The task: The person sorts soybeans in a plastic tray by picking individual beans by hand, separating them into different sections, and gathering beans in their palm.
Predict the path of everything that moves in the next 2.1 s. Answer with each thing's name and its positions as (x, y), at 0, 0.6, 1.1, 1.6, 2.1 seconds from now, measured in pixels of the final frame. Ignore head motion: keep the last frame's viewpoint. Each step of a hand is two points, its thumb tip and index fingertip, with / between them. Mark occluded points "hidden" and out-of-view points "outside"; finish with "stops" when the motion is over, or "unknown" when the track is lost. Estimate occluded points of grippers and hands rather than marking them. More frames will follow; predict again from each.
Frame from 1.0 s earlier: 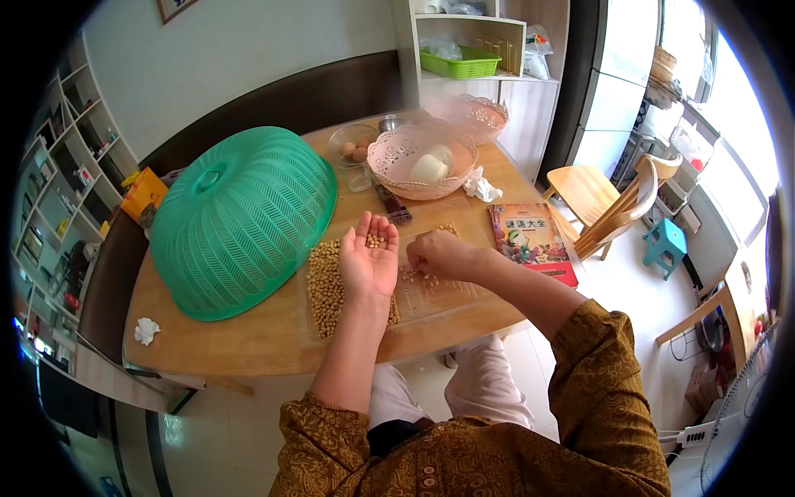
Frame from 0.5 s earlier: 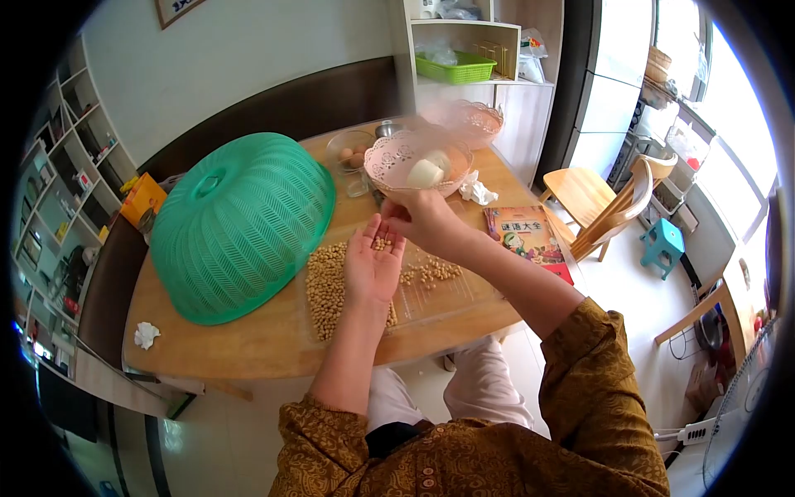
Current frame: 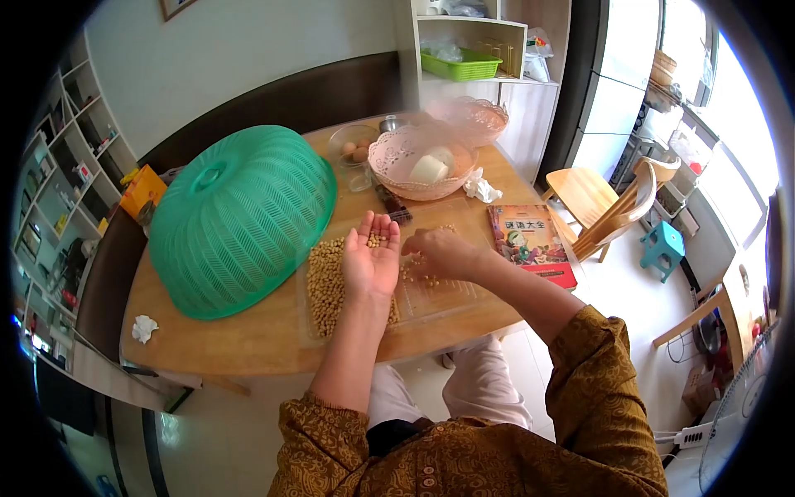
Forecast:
right hand: (413, 270)/(412, 258) (419, 260)/(417, 260) (404, 207)/(405, 199) (441, 248)/(434, 237) (439, 252)/(440, 241)

